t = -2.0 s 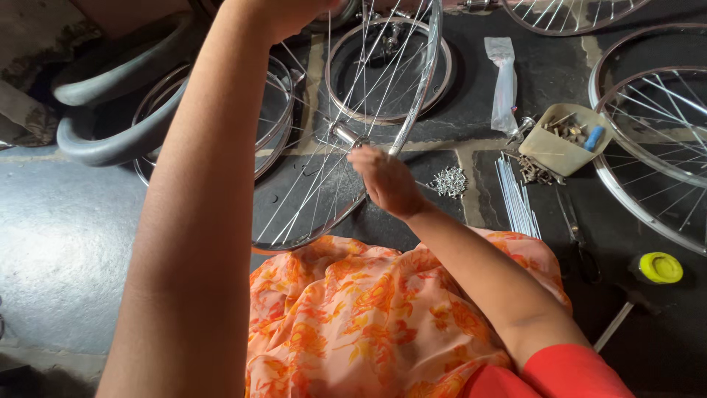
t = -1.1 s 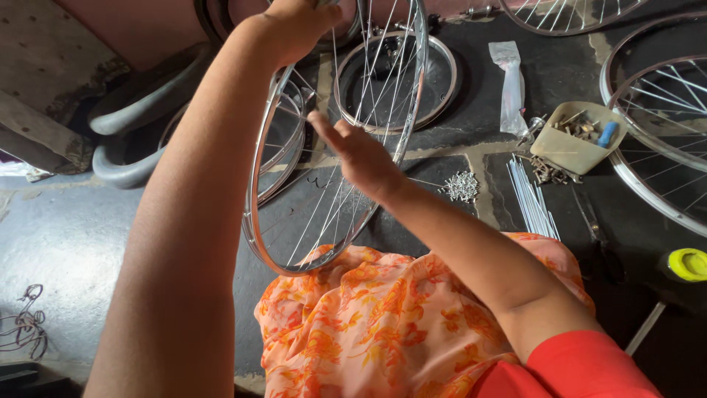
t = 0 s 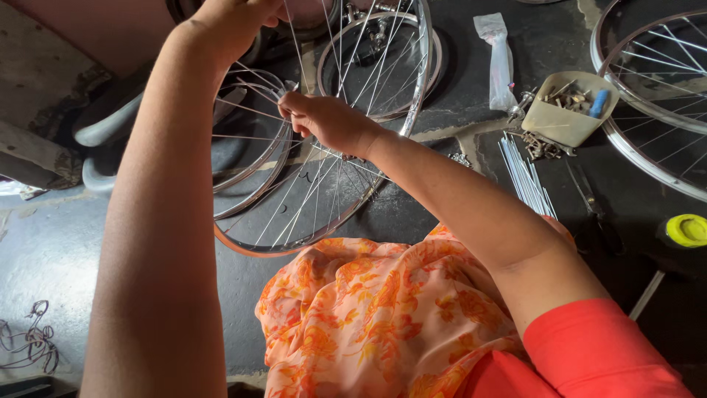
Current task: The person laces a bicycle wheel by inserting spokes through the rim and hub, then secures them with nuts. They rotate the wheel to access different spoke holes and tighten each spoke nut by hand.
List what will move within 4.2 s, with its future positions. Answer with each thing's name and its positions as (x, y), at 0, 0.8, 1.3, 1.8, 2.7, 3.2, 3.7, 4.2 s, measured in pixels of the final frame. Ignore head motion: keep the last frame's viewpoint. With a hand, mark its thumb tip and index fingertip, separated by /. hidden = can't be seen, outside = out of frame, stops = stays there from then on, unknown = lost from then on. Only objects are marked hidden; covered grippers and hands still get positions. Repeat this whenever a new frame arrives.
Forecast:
left hand: outside/(284, 17) (290, 11)/(286, 8) outside/(290, 4) (278, 9)/outside (280, 26)/outside (248, 39)/(255, 16) (227, 114)/(224, 76) (254, 230)/(230, 208)
right hand: (291, 122)/(289, 119) (353, 170)/(348, 166) (389, 144)/(376, 142) (370, 141)/(354, 123) (370, 140)/(361, 118) (386, 202)/(375, 190) (404, 226)/(396, 213) (414, 224)/(408, 216)

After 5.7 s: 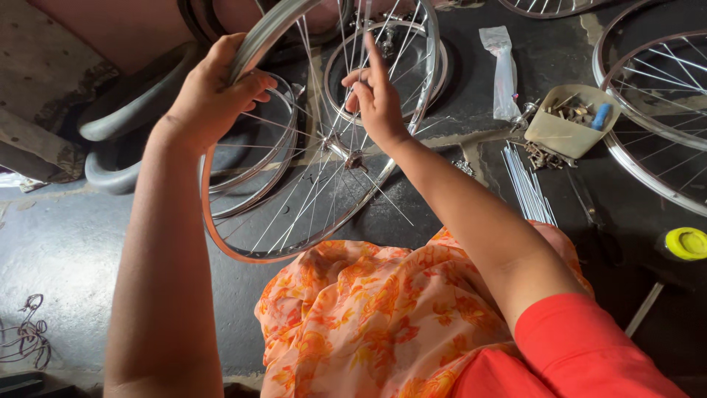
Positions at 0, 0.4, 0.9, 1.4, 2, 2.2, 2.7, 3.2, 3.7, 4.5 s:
partly laced silver bicycle wheel: (329, 135) (329, 135) (335, 133) (333, 137) (336, 132) (340, 128) (339, 124) (345, 117) (329, 120) (359, 121)
left hand: (261, 80)/(256, 43) (260, 80)/(256, 43) (267, 86)/(268, 45) (246, 108)/(258, 60) (241, 131)/(247, 87) (246, 145)/(243, 107) (251, 161)/(242, 123) (260, 180)/(250, 153) (277, 81)/(248, 30) (299, 101)/(322, 66)
right hand: (361, 81)/(371, 38) (350, 83)/(344, 46) (353, 95)/(359, 90) (357, 91)/(352, 89) (363, 80)/(361, 76) (360, 78)/(358, 74) (347, 80)/(347, 80) (343, 83)/(339, 82) (325, 97)/(320, 98) (369, 100)/(363, 93)

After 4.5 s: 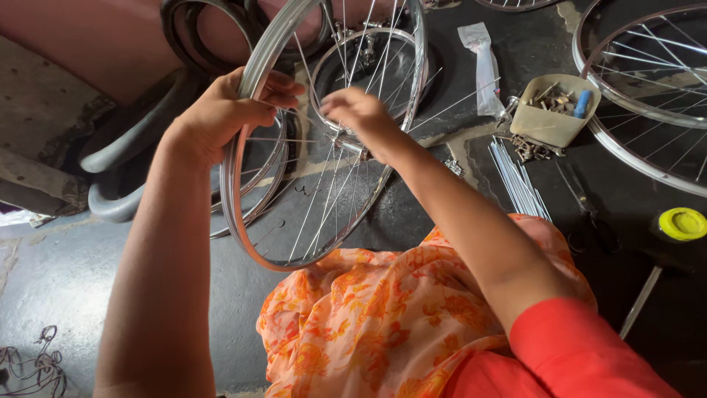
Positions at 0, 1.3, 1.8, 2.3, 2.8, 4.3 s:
left hand: (268, 120)/(288, 85) (266, 122)/(282, 89) (279, 131)/(290, 97) (278, 137)/(289, 102) (271, 171)/(275, 134) (295, 131)/(302, 91)
right hand: (343, 111)/(337, 104) (351, 101)/(349, 70) (349, 98)/(349, 80) (354, 93)/(350, 92) (351, 76)/(349, 77) (328, 131)/(323, 133)

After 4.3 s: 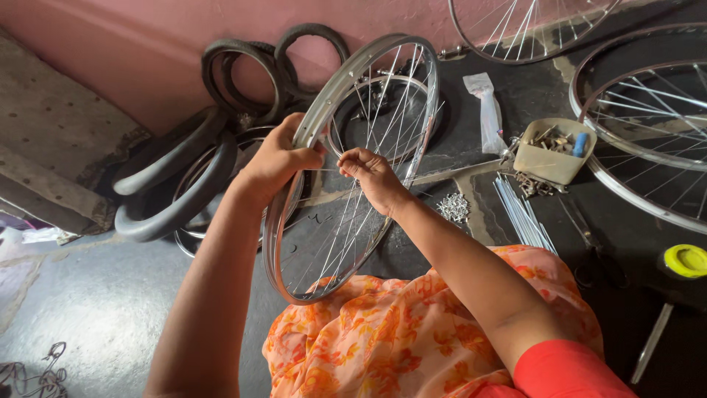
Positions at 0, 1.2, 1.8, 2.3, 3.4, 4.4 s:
partly laced silver bicycle wheel: (353, 170) (343, 150) (338, 151) (336, 168) (369, 171) (362, 176)
left hand: (317, 161)/(324, 127) (282, 118)/(298, 109) (271, 119)/(282, 106) (311, 125)/(313, 117) (416, 215)/(422, 214) (410, 210)/(414, 208)
right hand: (344, 163)/(339, 165) (451, 228)/(449, 208) (449, 207)/(451, 205) (472, 227)/(467, 223) (424, 313)/(422, 307) (418, 216)/(406, 205)

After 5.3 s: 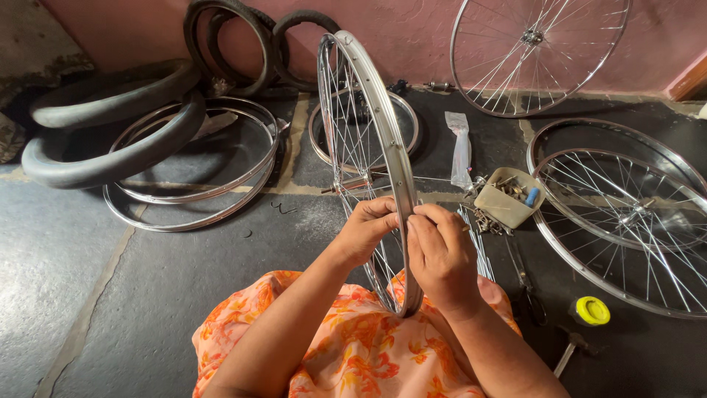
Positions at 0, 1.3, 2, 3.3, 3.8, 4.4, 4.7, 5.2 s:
partly laced silver bicycle wheel: (367, 177) (363, 178) (362, 180) (360, 181) (360, 182) (363, 185) (364, 191) (362, 178)
left hand: (402, 218)/(407, 217) (398, 221)/(409, 216) (395, 223)/(405, 222) (394, 227)/(407, 224) (363, 196)/(369, 189) (374, 154)/(380, 151) (365, 145)/(377, 142) (324, 61)/(332, 37)
right hand: (412, 221)/(412, 215) (417, 248)/(410, 228) (402, 299)/(421, 268) (397, 300)/(407, 273) (399, 299)/(410, 272) (399, 294)/(410, 269) (398, 285)/(411, 265) (409, 261)/(421, 240)

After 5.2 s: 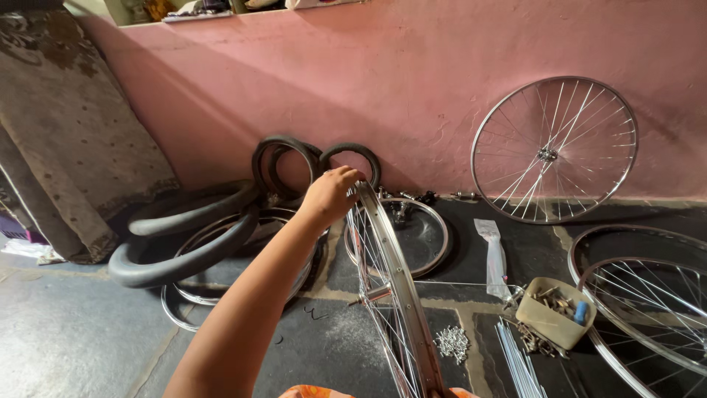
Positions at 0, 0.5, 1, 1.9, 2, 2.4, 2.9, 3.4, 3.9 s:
partly laced silver bicycle wheel: (389, 292) (392, 292) (392, 293) (393, 296) (396, 293) (377, 279) (353, 266) (364, 270) (377, 272)
left hand: (354, 191)/(361, 174) (354, 183)/(367, 176) (358, 185)/(364, 174) (354, 183)/(363, 179) (352, 186)/(365, 171) (379, 230)/(353, 182) (313, 214)/(329, 171) (325, 210)/(346, 171) (343, 216)/(369, 175)
right hand: (445, 390)/(456, 364) (441, 387)/(451, 360) (438, 388)/(447, 362) outside/(439, 381) outside/(441, 388) outside/(378, 388) (409, 338)/(424, 312) (428, 333)/(426, 325) (432, 361)/(426, 353)

